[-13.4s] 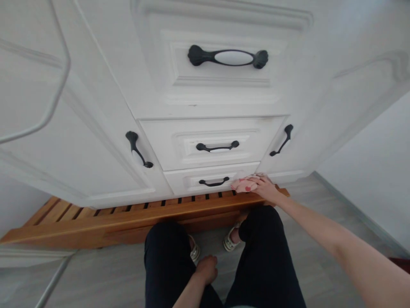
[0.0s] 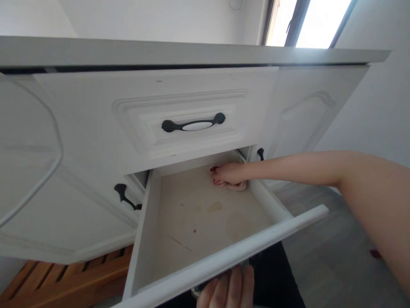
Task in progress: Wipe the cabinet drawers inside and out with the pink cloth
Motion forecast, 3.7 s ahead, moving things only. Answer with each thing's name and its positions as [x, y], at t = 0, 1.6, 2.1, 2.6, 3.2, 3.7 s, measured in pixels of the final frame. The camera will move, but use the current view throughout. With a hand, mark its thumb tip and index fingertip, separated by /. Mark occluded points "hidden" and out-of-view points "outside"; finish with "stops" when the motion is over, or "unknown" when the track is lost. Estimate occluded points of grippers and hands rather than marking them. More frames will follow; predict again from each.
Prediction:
pink cloth: hidden [170, 263] [167, 274] [256, 226] [281, 218] [99, 290]
white drawer with black handle: [211, 227] [215, 227] [208, 231] [204, 232] [205, 228] [210, 212]
left hand: [239, 277]/[248, 270] [248, 279]/[252, 274] [251, 284]/[251, 274] [245, 285]/[251, 275] [247, 276]/[250, 272] [246, 273]/[250, 271]

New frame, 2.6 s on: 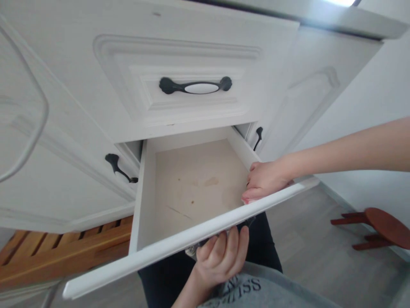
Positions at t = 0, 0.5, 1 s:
pink cloth: [250, 197] [278, 186] [105, 242]
white drawer with black handle: [202, 201] [203, 198] [208, 185]
left hand: [239, 241]/[244, 233] [239, 235]/[243, 232] [239, 233]/[244, 231]
right hand: [242, 194]/[251, 189] [255, 185]/[267, 196] [91, 290]/[55, 241]

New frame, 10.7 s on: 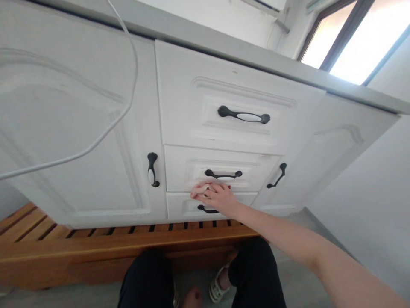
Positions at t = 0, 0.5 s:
pink cloth: [206, 188] [261, 177]
left hand: [207, 299]/[205, 297] [206, 287]/[215, 271]
right hand: [207, 199]/[197, 198] [262, 184]/[254, 180]

